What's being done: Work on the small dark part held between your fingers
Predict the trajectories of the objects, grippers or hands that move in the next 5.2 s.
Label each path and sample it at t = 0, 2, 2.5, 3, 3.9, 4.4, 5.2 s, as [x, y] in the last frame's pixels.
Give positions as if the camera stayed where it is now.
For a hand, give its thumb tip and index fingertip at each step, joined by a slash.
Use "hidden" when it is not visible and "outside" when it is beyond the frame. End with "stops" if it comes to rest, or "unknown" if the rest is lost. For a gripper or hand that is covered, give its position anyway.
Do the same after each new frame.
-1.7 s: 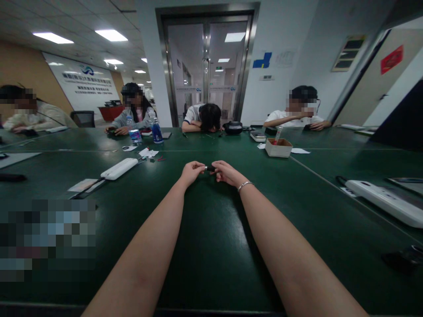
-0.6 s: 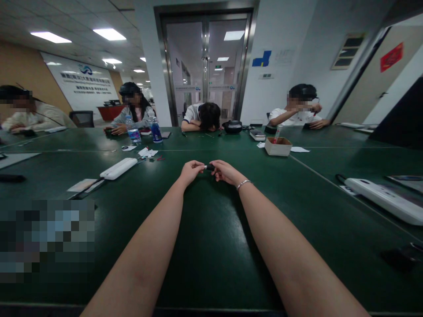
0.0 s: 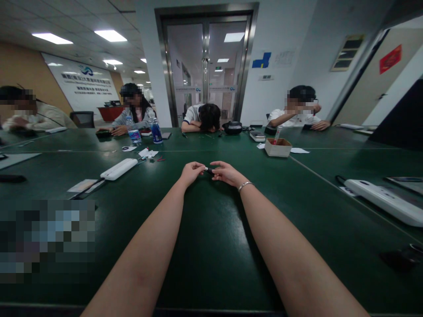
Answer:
black binder clip: [210, 172] hidden hidden [82, 256] stops
black binder clip: [401, 259] [294, 203] [225, 170] [220, 167] [214, 170] stops
right hand: [212, 172]/[210, 164] [287, 207]/[283, 205] [221, 176]/[221, 173] [217, 172]/[217, 169] [213, 174]/[212, 169] [218, 170]/[216, 165] [217, 171]/[216, 165]

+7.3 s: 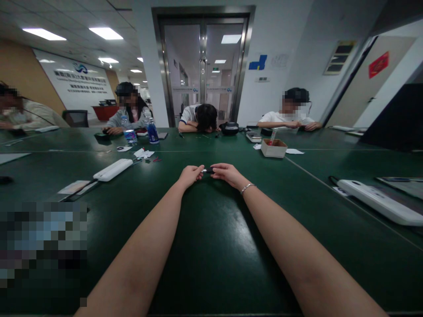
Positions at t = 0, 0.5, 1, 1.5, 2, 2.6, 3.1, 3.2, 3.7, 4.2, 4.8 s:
left hand: [204, 166]/[202, 175] [203, 165]/[202, 174] [207, 171]/[203, 164] [202, 167]/[205, 168] stops

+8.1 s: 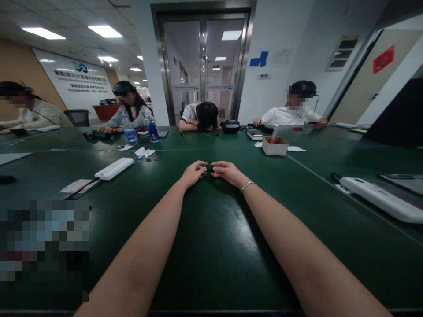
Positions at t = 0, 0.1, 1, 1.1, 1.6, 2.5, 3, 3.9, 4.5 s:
left hand: [205, 166]/[207, 166] [204, 165]/[208, 167] [205, 167]/[208, 166] [206, 167]/[208, 165] [205, 165]/[208, 167] [206, 168]/[208, 166] [206, 166]/[208, 167] [204, 168]/[207, 165] [216, 170]/[211, 173]
right hand: [213, 169]/[211, 165] [213, 170]/[211, 165] [213, 170]/[212, 165] [213, 170]/[212, 165] [213, 169]/[212, 165] [214, 170]/[212, 165] [214, 169]/[212, 165] [214, 170]/[212, 165] [205, 176]/[204, 171]

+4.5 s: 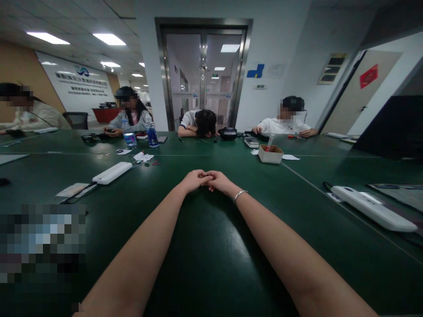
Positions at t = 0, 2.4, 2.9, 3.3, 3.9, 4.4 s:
black binder clip: [70, 263] [198, 179] [199, 179] [201, 178] stops
left hand: [213, 176]/[209, 179] [198, 172]/[197, 175] [198, 172]/[198, 175] [201, 172]/[199, 174] [203, 170]/[202, 173] [205, 172]/[204, 172]

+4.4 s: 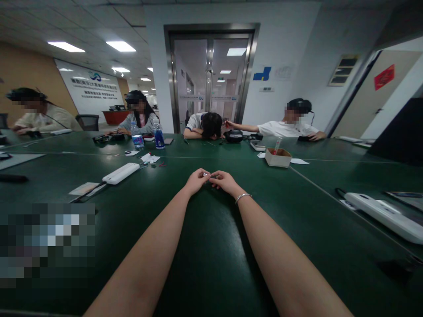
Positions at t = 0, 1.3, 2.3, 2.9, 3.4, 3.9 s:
left hand: [211, 176]/[209, 176] [209, 176]/[207, 176] [209, 176]/[207, 176] [208, 176]/[207, 177] [208, 173]/[206, 180] [207, 173]/[204, 183]

